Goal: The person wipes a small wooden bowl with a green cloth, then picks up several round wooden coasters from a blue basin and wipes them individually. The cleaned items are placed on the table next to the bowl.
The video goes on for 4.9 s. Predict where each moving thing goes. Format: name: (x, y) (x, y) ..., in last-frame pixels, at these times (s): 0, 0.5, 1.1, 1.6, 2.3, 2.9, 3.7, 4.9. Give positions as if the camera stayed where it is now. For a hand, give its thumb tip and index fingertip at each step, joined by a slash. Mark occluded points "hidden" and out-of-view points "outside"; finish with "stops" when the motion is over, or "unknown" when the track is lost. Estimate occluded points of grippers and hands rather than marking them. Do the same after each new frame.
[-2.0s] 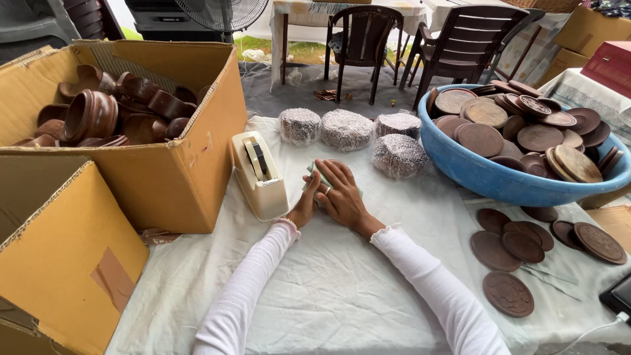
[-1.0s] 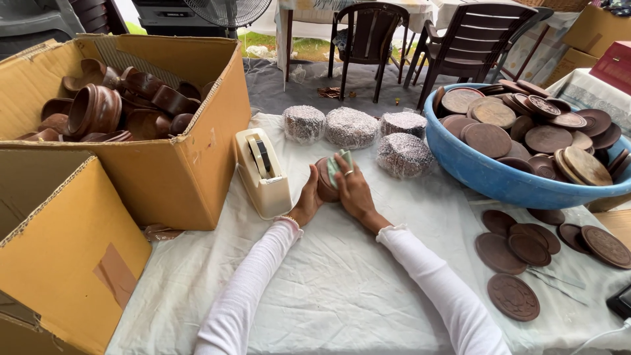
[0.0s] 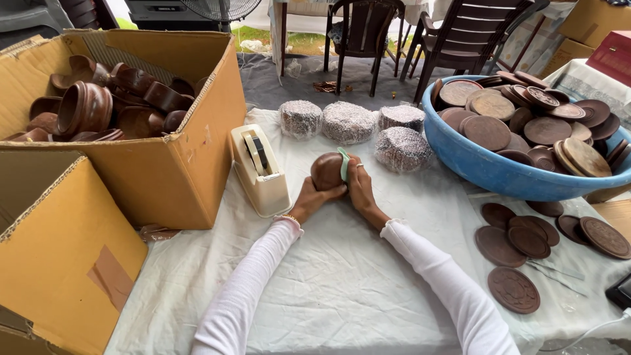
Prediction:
small dark wooden bowl: (328, 173) (339, 180) (324, 176) (325, 176) (335, 175) (341, 181) (327, 168) (332, 170)
green cloth: (344, 165) (354, 154) (341, 162) (343, 163) (353, 163) (357, 171) (341, 192) (342, 182)
left hand: (343, 189)/(339, 182) (343, 185)/(338, 178) (335, 178)/(316, 157) (335, 177)/(314, 156) (351, 192)/(320, 151) (356, 204)/(338, 158) (336, 172)/(313, 145) (337, 173)/(318, 148)
right hand: (354, 160)/(342, 153) (363, 146)/(347, 163) (344, 166)/(348, 152) (350, 164)/(342, 174) (361, 157)/(346, 173) (368, 157)/(344, 164) (345, 169)/(336, 180) (342, 174)/(331, 179)

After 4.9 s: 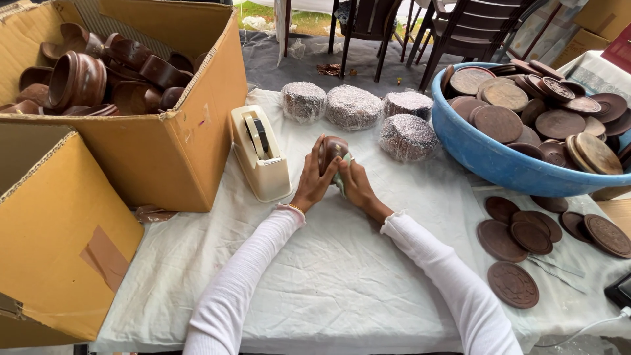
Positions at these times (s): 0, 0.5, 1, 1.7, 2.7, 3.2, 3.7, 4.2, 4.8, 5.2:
small dark wooden bowl: (333, 157) (329, 154) (335, 156) (343, 169) (346, 173) (321, 155) (323, 154) (322, 156) (322, 153) (332, 159)
green cloth: (343, 170) (342, 166) (358, 171) (366, 164) (369, 163) (334, 141) (335, 144) (330, 146) (332, 143) (339, 143)
left hand: (338, 160)/(320, 134) (337, 159)/(318, 134) (348, 176)/(321, 131) (353, 191)/(342, 139) (354, 199)/(350, 147) (337, 167)/(314, 131) (341, 169)/(312, 128) (345, 178)/(308, 135) (333, 170)/(323, 157) (340, 177)/(329, 175)
right hand: (344, 161)/(332, 166) (339, 161)/(331, 161) (365, 145)/(341, 148) (372, 145)/(341, 148) (368, 143)/(338, 151) (342, 157)/(338, 137) (350, 158)/(338, 140) (338, 164)/(331, 145) (332, 167)/(331, 140) (338, 167)/(340, 140)

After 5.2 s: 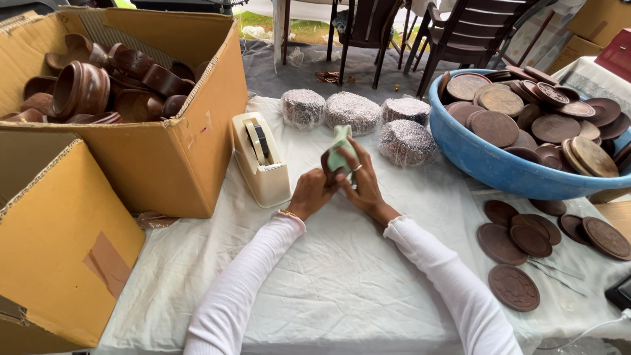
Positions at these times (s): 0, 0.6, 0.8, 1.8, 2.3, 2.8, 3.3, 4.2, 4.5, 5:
small dark wooden bowl: (333, 166) (317, 165) (322, 168) (321, 174) (324, 171) (337, 169) (338, 162) (325, 162) stops
green cloth: (340, 150) (317, 151) (334, 153) (326, 158) (326, 159) (352, 150) (362, 160) (328, 181) (323, 177) (323, 176)
left hand: (341, 183)/(330, 181) (312, 155)/(315, 145) (316, 158)/(317, 178) (310, 156)/(323, 169) (339, 180)/(330, 175) (342, 196)/(323, 187) (347, 184)/(319, 140) (313, 164)/(313, 140) (316, 163)/(311, 139) (314, 163)/(316, 137)
right hand: (339, 174)/(340, 147) (324, 188)/(319, 155) (337, 164)/(335, 155) (326, 181)/(324, 151) (337, 162)/(329, 147) (352, 153)/(344, 149) (358, 155)/(351, 157) (325, 186)/(323, 174) (324, 191)/(326, 185) (322, 186)/(330, 187)

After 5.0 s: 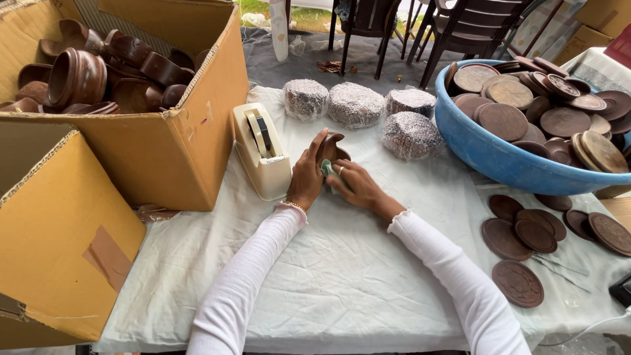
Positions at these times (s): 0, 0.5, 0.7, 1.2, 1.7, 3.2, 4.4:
green cloth: (328, 170) (334, 173) (337, 170) (331, 172) (336, 154) (334, 169) (331, 174)
right hand: (328, 180)/(335, 181) (330, 187)/(330, 172) (331, 193)/(332, 172) (333, 187)/(332, 177) (344, 170)/(341, 170) (348, 174)/(336, 172) (332, 183)/(330, 171)

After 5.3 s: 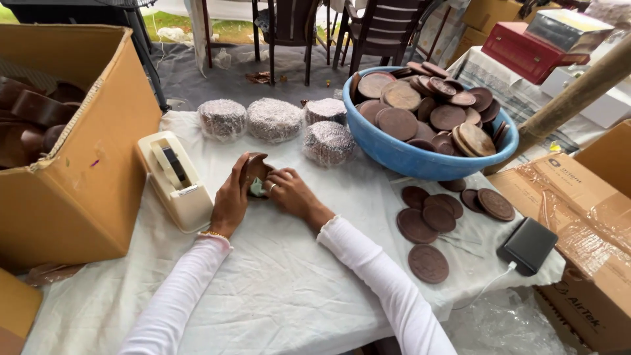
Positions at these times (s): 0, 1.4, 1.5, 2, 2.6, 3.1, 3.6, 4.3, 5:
small dark wooden bowl: (258, 175) (265, 186) (261, 185) (244, 190) (246, 171) stops
green cloth: (258, 187) (272, 201) (267, 203) (265, 184) (248, 178) (248, 183) (247, 173) (254, 174) (257, 172)
left hand: (250, 177)/(243, 153) (259, 190)/(247, 162) (250, 190)/(242, 161) (231, 190)/(226, 165) (238, 171)/(236, 148) (235, 173)/(223, 151) (228, 176)/(227, 151) stops
right hand: (266, 191)/(265, 184) (281, 211)/(269, 202) (271, 211)/(262, 200) (258, 200)/(250, 196) (251, 195)/(245, 185) (260, 198)/(244, 188) (248, 192)/(246, 185) (258, 193)/(248, 186) (259, 189)/(248, 181)

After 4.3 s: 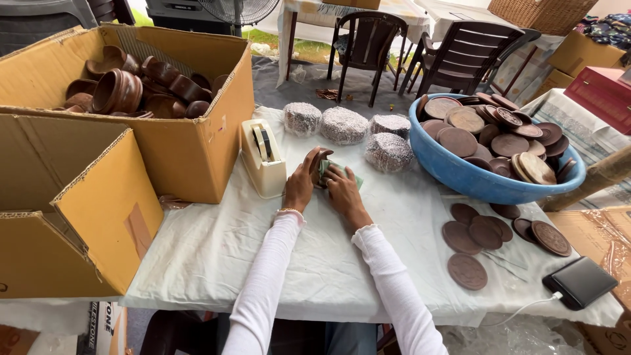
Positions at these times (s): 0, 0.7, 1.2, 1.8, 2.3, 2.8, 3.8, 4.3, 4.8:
small dark wooden bowl: (322, 169) (323, 167) (323, 167) (326, 167) (328, 167) (330, 166) (332, 171) (336, 173) (339, 175)
green cloth: (330, 172) (333, 170) (333, 170) (333, 171) (326, 179) (326, 179) (336, 177) (339, 179) (334, 190)
left hand: (311, 168)/(315, 147) (312, 166)/(316, 145) (313, 166)/(318, 145) (318, 166)/(319, 144) (313, 167)/(319, 145) (316, 167)/(320, 145) (320, 171)/(326, 149) (323, 173)/(329, 151) (324, 175)/(330, 151)
right hand: (331, 188)/(324, 181) (332, 185)/(324, 177) (334, 184)/(329, 183) (337, 183)/(329, 184) (333, 191)/(323, 182) (333, 187)/(326, 177) (341, 191)/(331, 186) (341, 196)/(337, 194) (338, 198)/(329, 187)

